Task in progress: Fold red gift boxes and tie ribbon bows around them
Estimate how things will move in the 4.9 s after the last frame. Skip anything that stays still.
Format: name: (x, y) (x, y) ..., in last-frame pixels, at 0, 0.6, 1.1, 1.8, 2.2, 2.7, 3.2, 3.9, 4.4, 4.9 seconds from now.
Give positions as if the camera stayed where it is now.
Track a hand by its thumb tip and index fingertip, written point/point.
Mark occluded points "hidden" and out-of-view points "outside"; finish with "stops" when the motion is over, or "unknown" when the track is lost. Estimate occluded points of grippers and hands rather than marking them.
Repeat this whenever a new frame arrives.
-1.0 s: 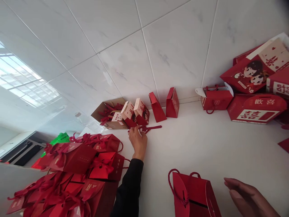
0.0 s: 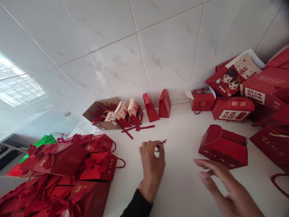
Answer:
red patterned tapered gift box: (165, 104) (165, 104) (171, 115) (174, 175) (185, 191) (192, 199) (188, 194) (189, 205) (188, 204) (191, 202)
red handle strap with gold stud: (160, 144) (191, 167) (197, 158) (213, 215) outside outside outside outside outside outside
left hand: (159, 145)/(162, 144) (167, 109)/(162, 103) (163, 113)/(164, 101) (162, 176)/(164, 170) outside outside outside (173, 198)/(175, 198) (175, 198)/(179, 200) outside
right hand: (196, 172)/(191, 162) (196, 151)/(186, 151) (204, 144)/(196, 148) (206, 186)/(195, 171) outside outside outside outside (193, 206)/(185, 200) outside

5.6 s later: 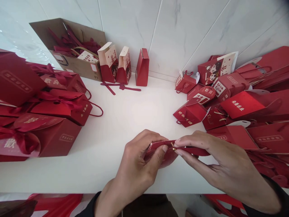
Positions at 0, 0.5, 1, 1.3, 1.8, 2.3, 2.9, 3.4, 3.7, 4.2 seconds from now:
red patterned tapered gift box: (162, 152) (167, 148) (167, 150) (168, 150) (169, 148) (168, 148) (167, 148) stops
red handle strap with gold stud: (193, 151) (194, 159) (196, 165) (196, 166) (196, 165) (196, 163) (195, 155) (196, 155) (195, 155) (201, 150)
left hand: (166, 147)/(172, 145) (169, 156)/(178, 148) (169, 161)/(176, 154) (168, 160)/(175, 152) (167, 158)/(176, 148) (167, 155)/(172, 148) (167, 159)/(175, 151) (171, 155)/(173, 150) (172, 156)/(170, 153) (170, 157)/(173, 156)
right hand: (181, 149)/(176, 145) (186, 156)/(176, 151) (182, 157)/(179, 158) (182, 156)/(180, 156) (180, 156)/(177, 155) (180, 155)/(180, 153) (181, 151)/(178, 145) (183, 151)/(176, 142) (188, 149)/(175, 150) (204, 141)/(189, 140)

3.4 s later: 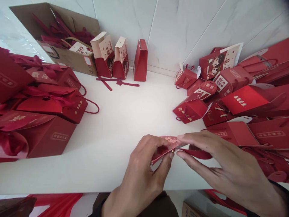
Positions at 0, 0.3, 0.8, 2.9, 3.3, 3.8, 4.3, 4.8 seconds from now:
red patterned tapered gift box: (166, 148) (166, 148) (167, 149) (166, 154) (165, 153) (163, 154) stops
red handle strap with gold stud: (198, 154) (196, 155) (202, 148) (196, 160) (194, 154) stops
left hand: (170, 153)/(173, 149) (171, 154)/(169, 151) (169, 155)/(172, 155) (170, 161)/(172, 160) (172, 161)/(173, 158) stops
right hand: (183, 149)/(175, 141) (189, 148)/(175, 149) (206, 139)/(190, 137) (197, 151)/(184, 137) (182, 148)/(172, 141) (178, 150)/(170, 143) (175, 153)/(172, 146) (172, 150)/(171, 148)

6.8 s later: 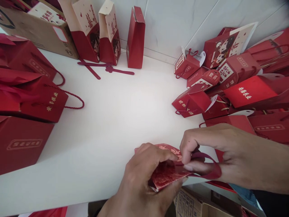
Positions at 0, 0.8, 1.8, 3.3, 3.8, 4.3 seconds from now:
red handle strap with gold stud: (213, 171) (219, 176) (203, 198) hidden hidden (201, 206)
left hand: (183, 176)/(181, 162) (185, 171)/(187, 168) (183, 185)/(187, 182) (185, 179)/(184, 166) (184, 190)/(184, 176) (184, 193)/(184, 180)
right hand: (183, 167)/(187, 167) (201, 184)/(183, 169) (189, 194)/(165, 172) unknown

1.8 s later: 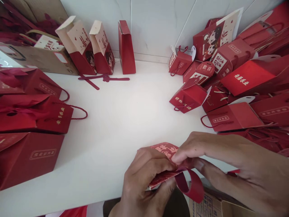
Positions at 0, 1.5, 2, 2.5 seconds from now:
red handle strap with gold stud: (193, 185) hidden hidden (195, 193)
left hand: (179, 177)/(180, 173) (180, 170)/(178, 158) (181, 181)/(179, 168) (181, 184)/(180, 171)

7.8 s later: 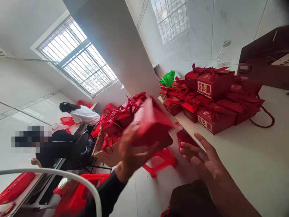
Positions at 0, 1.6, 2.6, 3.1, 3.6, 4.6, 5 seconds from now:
right hand: (191, 151)/(193, 134) (270, 173)/(243, 168) unknown

